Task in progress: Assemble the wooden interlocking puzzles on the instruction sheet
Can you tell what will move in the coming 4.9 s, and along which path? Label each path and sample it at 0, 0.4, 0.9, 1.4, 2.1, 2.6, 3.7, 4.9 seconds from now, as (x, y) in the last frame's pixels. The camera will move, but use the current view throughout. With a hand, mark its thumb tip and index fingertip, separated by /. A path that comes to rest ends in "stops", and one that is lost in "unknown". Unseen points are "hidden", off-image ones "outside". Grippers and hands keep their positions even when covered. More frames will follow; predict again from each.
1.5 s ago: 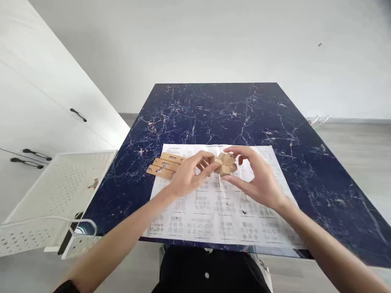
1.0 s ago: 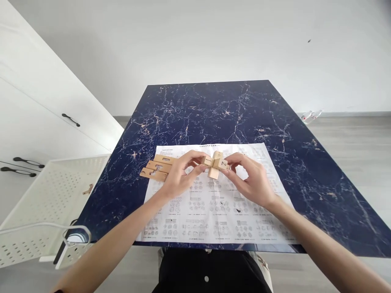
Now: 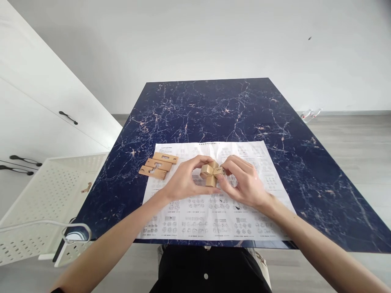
notched wooden block with narrow slot: (210, 177) (211, 173) (204, 164) (198, 163) (198, 163) (197, 164) (199, 165) (142, 191)
notched wooden block marked 1: (207, 170) (207, 173) (217, 159) (223, 155) (206, 172) (190, 166) (194, 169) (137, 197)
notched wooden block marked 3: (216, 170) (216, 171) (220, 164) (219, 161) (211, 179) (214, 157) (204, 163) (147, 184)
left hand: (223, 194)/(216, 165) (222, 192)/(215, 160) (219, 182)/(207, 153) (212, 174)/(202, 154) (209, 161)/(204, 175) (192, 151)/(184, 164) (214, 177)/(200, 150) (157, 187)/(138, 182)
right hand: (218, 174)/(224, 180) (219, 169)/(234, 183) (226, 160)/(240, 177) (229, 154)/(239, 177) (217, 181)/(221, 187) (223, 163)/(220, 160) (215, 167)/(213, 161) (217, 168)/(216, 166)

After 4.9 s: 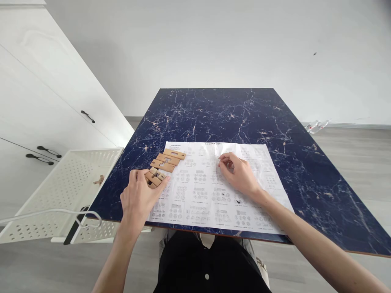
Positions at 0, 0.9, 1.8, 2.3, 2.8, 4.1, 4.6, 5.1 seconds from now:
flat wooden slat with closed slot: (175, 154) (175, 154) (175, 154) (175, 154) (175, 154) (189, 157) (215, 164) (216, 163)
flat wooden slat marked 2: (168, 160) (168, 160) (168, 160) (168, 160) (168, 160) (181, 162) (208, 171) (213, 170)
flat wooden slat marked 3: (162, 166) (162, 166) (162, 166) (162, 166) (162, 166) (179, 170) (207, 179) (212, 178)
left hand: (166, 177)/(149, 172) (190, 201)/(187, 210) (189, 199)/(185, 208) (188, 198)/(185, 206) (181, 190)/(179, 192) (181, 174)/(186, 153) (211, 184)/(212, 161) (210, 161)/(205, 162)
right hand: (220, 163)/(219, 162) (244, 200)/(242, 201) (247, 200)/(242, 202) (247, 201)/(243, 202) (247, 201)/(243, 203) (246, 201)/(243, 203) (244, 201)/(240, 203) (226, 161)/(225, 164)

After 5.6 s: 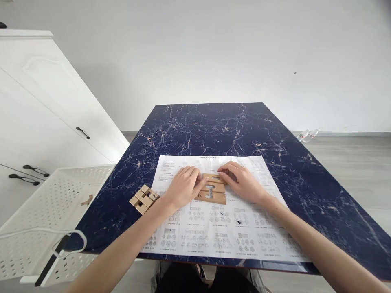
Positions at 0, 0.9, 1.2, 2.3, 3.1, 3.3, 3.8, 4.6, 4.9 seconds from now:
flat wooden slat with closed slot: (213, 177) (213, 178) (213, 177) (222, 159) (218, 162) (217, 163) (216, 167) (215, 168) (213, 169)
flat wooden slat marked 2: (213, 187) (213, 187) (213, 187) (212, 166) (211, 169) (210, 170) (210, 173) (211, 173) (215, 168)
flat wooden slat marked 3: (211, 197) (214, 187) stops
left hand: (208, 178)/(200, 183) (219, 206)/(205, 195) (219, 208)/(204, 198) (208, 172)/(212, 171) (207, 174)/(211, 172) (207, 174)/(212, 173) (210, 175)/(213, 178) stops
right hand: (221, 173)/(219, 175) (220, 174)/(220, 174) (218, 177)/(221, 177) (228, 167)/(219, 159) (226, 176)/(216, 156) (224, 177)/(214, 158) (224, 180)/(212, 162) (223, 183)/(215, 163) (221, 182)/(212, 163)

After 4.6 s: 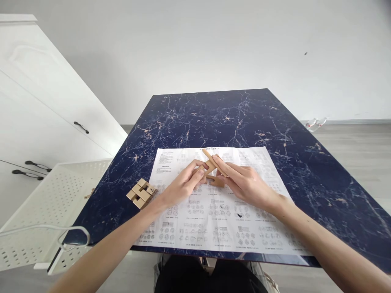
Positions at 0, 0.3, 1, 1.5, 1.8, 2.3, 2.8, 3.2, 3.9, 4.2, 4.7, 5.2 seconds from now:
flat wooden slat with closed slot: (213, 160) (210, 162) (214, 162) (210, 163) (203, 156) (194, 156) (201, 165) (203, 166) (202, 170) (201, 175) (207, 174) (205, 181)
flat wooden slat marked 2: (208, 166) (212, 161) (214, 160) (220, 161) (210, 151) (201, 155) (204, 176) (203, 180) (203, 184) (204, 190) (205, 195) (202, 204)
flat wooden slat marked 3: (214, 181) (214, 181) (214, 181) (214, 181) (214, 181) (210, 182) (221, 156) (241, 160) (220, 169) (216, 171) (204, 182) (200, 193)
left hand: (208, 170)/(211, 172) (208, 167)/(212, 172) (210, 168)/(216, 171) (207, 166)/(211, 162) (199, 158)/(203, 160) (188, 153)/(196, 160) (196, 158)/(197, 171) (198, 158)/(199, 171) (203, 161)/(204, 173) (205, 164)/(208, 175) (205, 166)/(203, 178) (202, 168)/(203, 181)
right hand: (221, 177)/(212, 155) (220, 175)/(209, 156) (222, 173)/(211, 157) (221, 168)/(210, 169) (218, 167)/(215, 166) (210, 184)/(213, 181) (228, 153)/(221, 162) (240, 146)/(235, 160) (227, 165)/(218, 169) (224, 168)/(217, 169) (211, 181)/(210, 177) (211, 194)/(209, 203)

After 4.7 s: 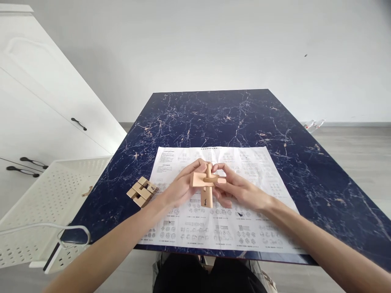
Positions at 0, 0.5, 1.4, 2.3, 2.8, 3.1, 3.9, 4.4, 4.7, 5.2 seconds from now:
notched wooden block with narrow slot: (141, 191) (141, 191) (141, 191) (143, 193) (203, 179) stops
notched wooden block marked 1: (136, 197) (136, 197) (136, 197) (139, 201) (197, 183) (200, 180) (194, 165) (201, 160) (198, 165) (190, 169)
notched wooden block marked 3: (147, 185) (147, 185) (147, 185) (148, 187) (212, 178) (214, 178) (221, 167) (222, 165) (225, 170) (219, 166)
flat wooden slat with closed slot: (209, 173) (208, 179) hidden (275, 147) stops
flat wooden slat marked 2: (207, 194) (204, 203) hidden (272, 147) stops
flat wooden slat marked 3: (207, 180) (203, 191) hidden (271, 147) stops
left hand: (208, 164)/(206, 177) (206, 166)/(206, 180) (194, 153)/(195, 161) (157, 194)/(142, 178) (217, 192)/(211, 163) (219, 196)/(214, 163) (201, 173)/(203, 151) (198, 161)/(204, 170) (200, 160)/(197, 174) (194, 152)/(200, 160)
right hand: (214, 179)/(213, 176) (214, 192)/(211, 201) unknown

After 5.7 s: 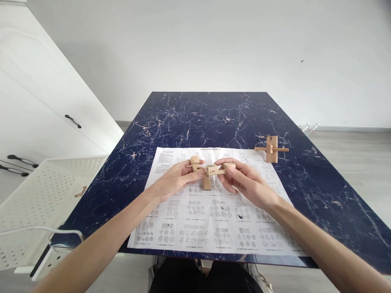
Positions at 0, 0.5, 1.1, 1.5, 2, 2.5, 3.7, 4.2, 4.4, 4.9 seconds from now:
notched wooden block with narrow slot: (206, 181) (206, 181) (206, 181) hidden hidden hidden (212, 178) (217, 166) (217, 166) (216, 169)
notched wooden block marked 1: (196, 164) (206, 172) (208, 177) (209, 179) (210, 177) (216, 178) (199, 162) stops
notched wooden block marked 3: (221, 169) (212, 177) (209, 179) (209, 180) (210, 179) (212, 169) (197, 157) stops
left hand: (207, 174)/(209, 164) (215, 189)/(221, 179) (215, 194)/(223, 171) (215, 196)/(227, 173) (216, 194)/(229, 173) (222, 197)/(223, 171) (210, 171)/(201, 152) (209, 171)/(200, 150) (209, 172)/(199, 151) (211, 174)/(201, 153)
right hand: (227, 166)/(216, 168) (216, 181)/(212, 175) (213, 180)/(216, 180) (213, 178)/(216, 186) (215, 177)/(215, 183) (219, 166)/(228, 187) (207, 192)/(209, 168) (219, 172)/(209, 158) (221, 168)/(215, 163) (219, 171)/(215, 170)

